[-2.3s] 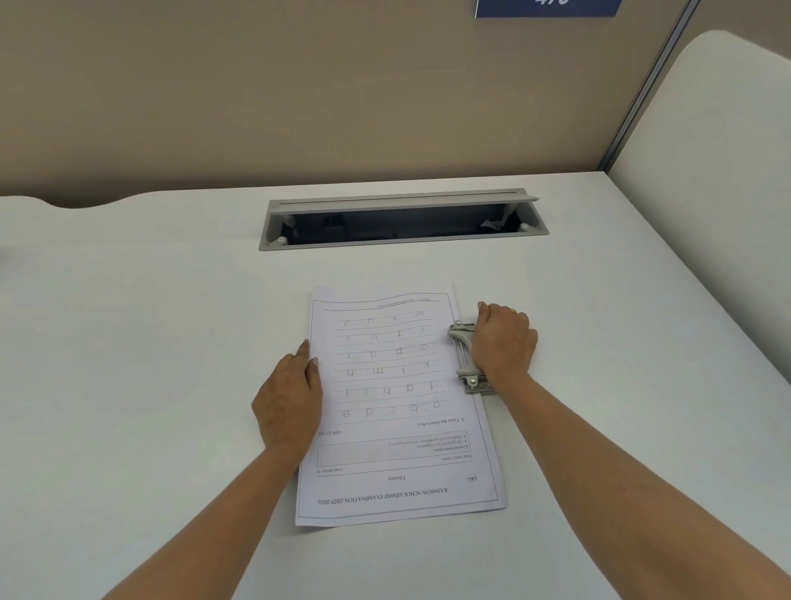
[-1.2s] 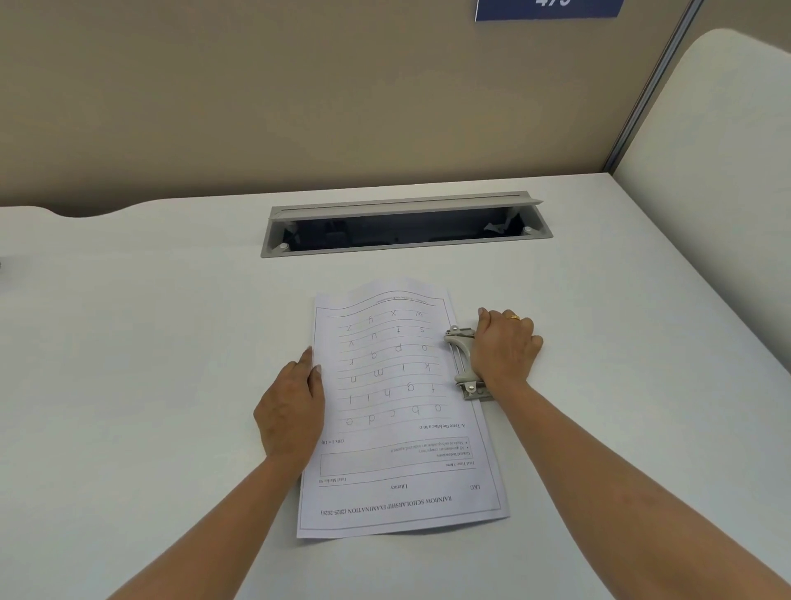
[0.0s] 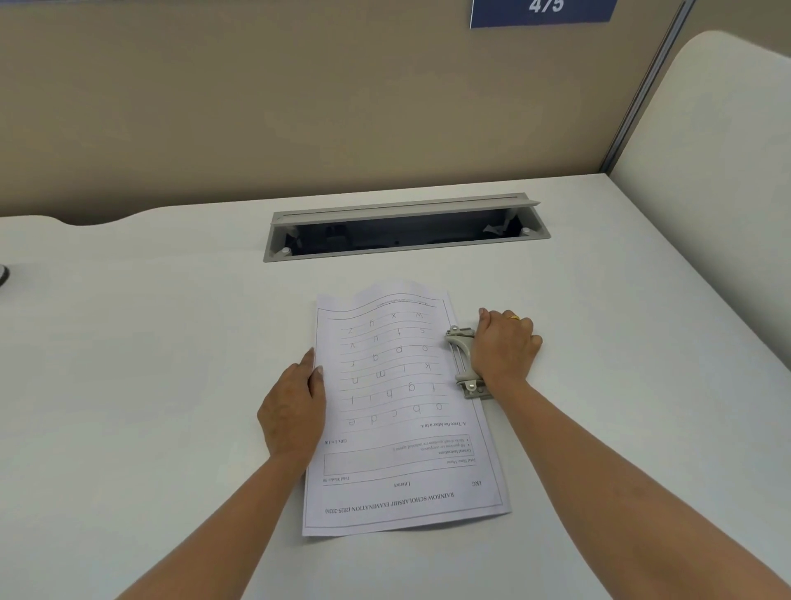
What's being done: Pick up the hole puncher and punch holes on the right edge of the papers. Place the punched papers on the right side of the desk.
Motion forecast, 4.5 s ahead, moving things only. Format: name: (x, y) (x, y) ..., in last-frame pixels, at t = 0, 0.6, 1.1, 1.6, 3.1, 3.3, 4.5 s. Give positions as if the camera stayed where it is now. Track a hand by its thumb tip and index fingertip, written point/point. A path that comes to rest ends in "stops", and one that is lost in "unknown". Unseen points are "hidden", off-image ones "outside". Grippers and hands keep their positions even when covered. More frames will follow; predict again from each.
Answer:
stack of printed white papers: (397, 400) (397, 402) (396, 401) (396, 403) (394, 407) (395, 406) (361, 378)
grey metal hole puncher: (472, 362) (473, 363) (473, 362) (473, 362) (510, 362) (519, 360) (523, 363)
left hand: (310, 369)/(306, 348) (308, 369)/(307, 347) (306, 369)/(306, 346) (306, 369)/(306, 344) (302, 370)/(301, 345) (301, 370)/(301, 344) (271, 334)/(275, 308)
right hand: (490, 311)/(492, 329) (491, 310)/(496, 327) (485, 319)/(489, 341) (475, 298)/(483, 323) (527, 334)/(534, 362) (537, 333)/(538, 355) (438, 362)/(453, 349)

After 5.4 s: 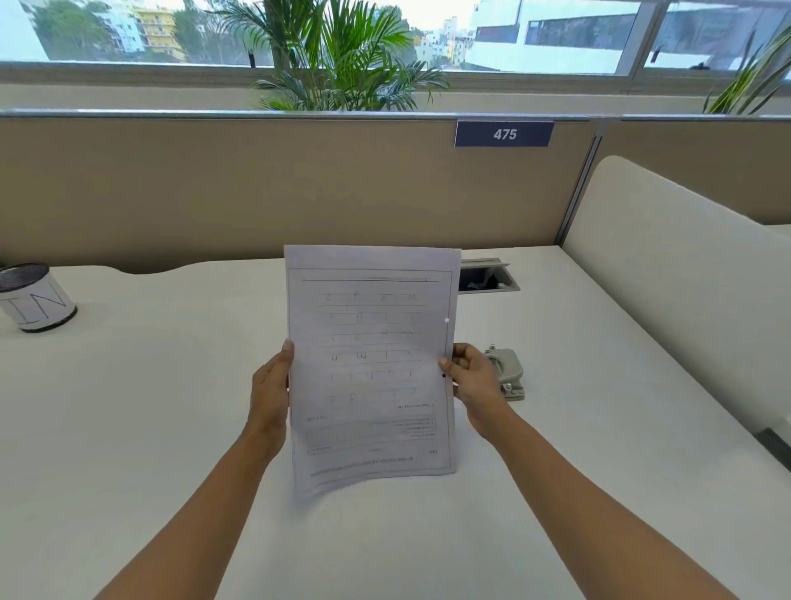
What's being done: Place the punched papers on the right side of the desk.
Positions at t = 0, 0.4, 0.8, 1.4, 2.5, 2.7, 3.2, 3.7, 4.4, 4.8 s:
stack of printed white papers: (372, 364) (366, 345) (358, 356) (363, 350) (334, 330) (309, 323) (327, 386) (354, 420) (365, 360) (367, 375)
left hand: (292, 341)/(317, 338) (309, 352)/(316, 346) (309, 369)/(315, 366) (319, 368)/(320, 365) (312, 371)/(305, 359) (303, 367)/(297, 352) (319, 380)/(308, 368) (192, 374)/(251, 392) (276, 391)/(277, 371) (288, 407)/(282, 384)
right hand: (439, 359)/(438, 352) (438, 348)/(437, 346) (426, 360)/(420, 352) (429, 367)/(426, 352) (428, 393)/(447, 378) (409, 400)/(414, 394) (402, 397)/(405, 380) (444, 421)/(439, 408) (455, 375)/(456, 356) (455, 384)/(455, 365)

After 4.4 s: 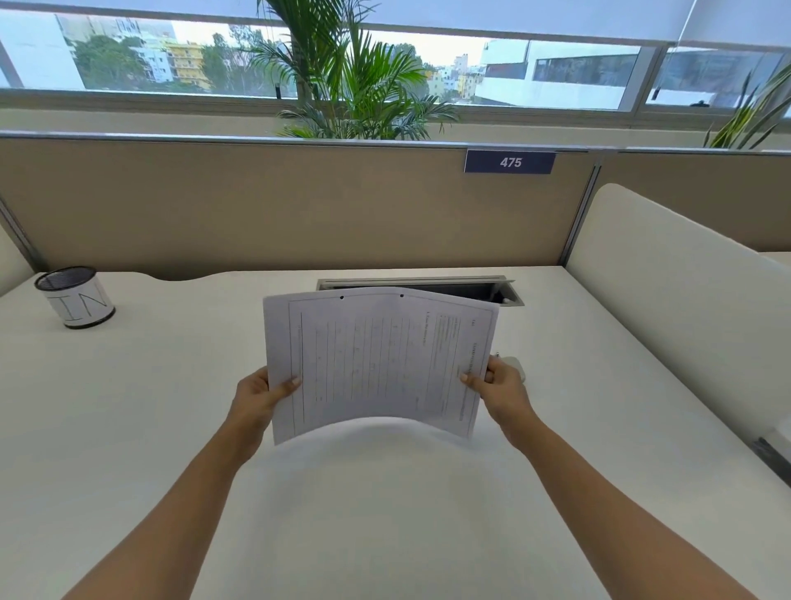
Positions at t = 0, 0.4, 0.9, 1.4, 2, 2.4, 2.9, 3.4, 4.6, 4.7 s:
stack of printed white papers: (381, 356) (382, 370) (385, 369) (385, 367) (377, 368) (372, 345) (394, 323) (378, 334) (384, 351) (385, 352)
left hand: (301, 380)/(302, 363) (311, 395)/(305, 376) (315, 387)/(309, 368) (314, 386)/(306, 367) (312, 376)/(309, 370) (324, 374)/(316, 361) (319, 375)/(310, 351) (334, 365)/(336, 354) (343, 354)/(342, 341) (343, 356)/(344, 344)
right hand: (461, 373)/(462, 356) (461, 381)/(462, 365) (462, 376)/(463, 364) (465, 375)/(465, 363) (469, 385)/(489, 372) (429, 387)/(424, 395) (446, 362)/(446, 346) stops

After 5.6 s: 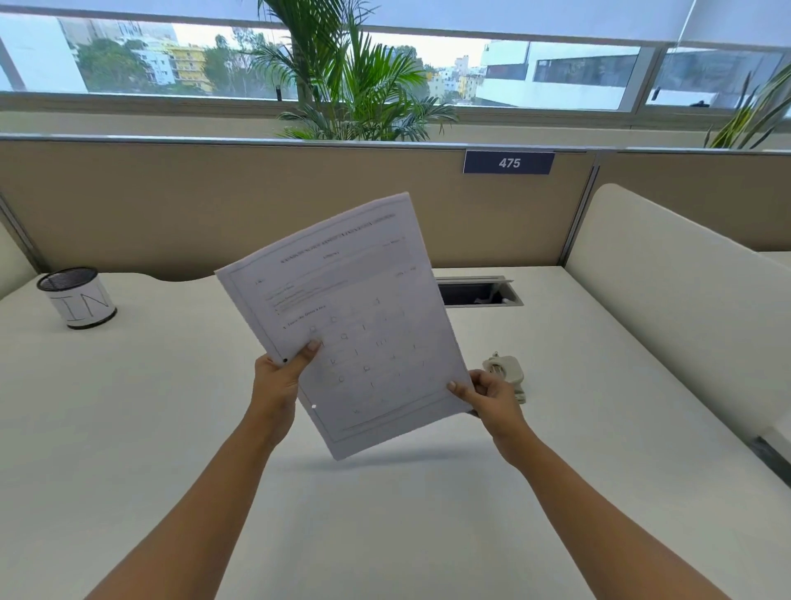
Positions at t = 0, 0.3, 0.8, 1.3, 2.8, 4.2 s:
stack of printed white papers: (352, 327) (352, 316) (387, 331) (382, 349) (412, 364) (488, 351)
left hand: (318, 340)/(315, 323) (322, 344)/(312, 325) (292, 352)/(286, 333) (304, 377)/(302, 362) (340, 403)/(333, 409) (418, 365)/(420, 365)
right hand: (447, 382)/(450, 380) (442, 382)/(442, 368) (465, 371)/(464, 349) (458, 360)/(459, 346) (465, 390)/(475, 371) (546, 400)/(551, 389)

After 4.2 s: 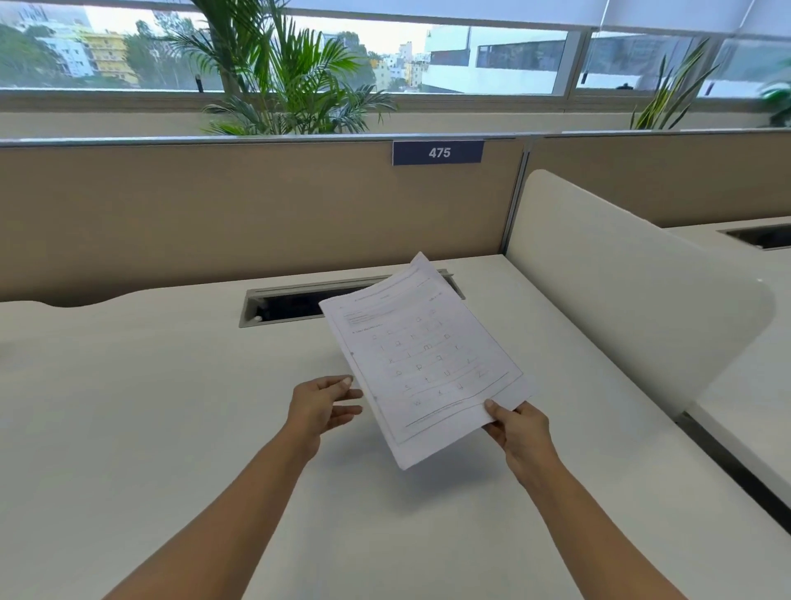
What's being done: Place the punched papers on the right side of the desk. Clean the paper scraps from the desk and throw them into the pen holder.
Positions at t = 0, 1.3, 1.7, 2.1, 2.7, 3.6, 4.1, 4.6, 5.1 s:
stack of printed white papers: (420, 359) (522, 316) stops
grey metal hole puncher: (457, 381) (457, 381) (457, 381) (457, 381) (457, 381) (457, 381) (448, 377) (441, 374) (393, 375)
left hand: (349, 380)/(353, 379) (486, 338)/(476, 324) (491, 332)/(488, 324) (496, 328)/(482, 312) (504, 343)/(487, 320) (432, 330)/(425, 315) (319, 393)/(295, 376) (311, 400)/(289, 381) (312, 402)/(289, 382)
right hand: (484, 403)/(488, 390) (549, 344)/(563, 331) (518, 348)/(529, 332) (514, 341)/(526, 326) (513, 339)/(525, 327) (493, 359)/(494, 354) (457, 378)/(465, 382) (449, 374)/(449, 383) (400, 399)/(399, 394)

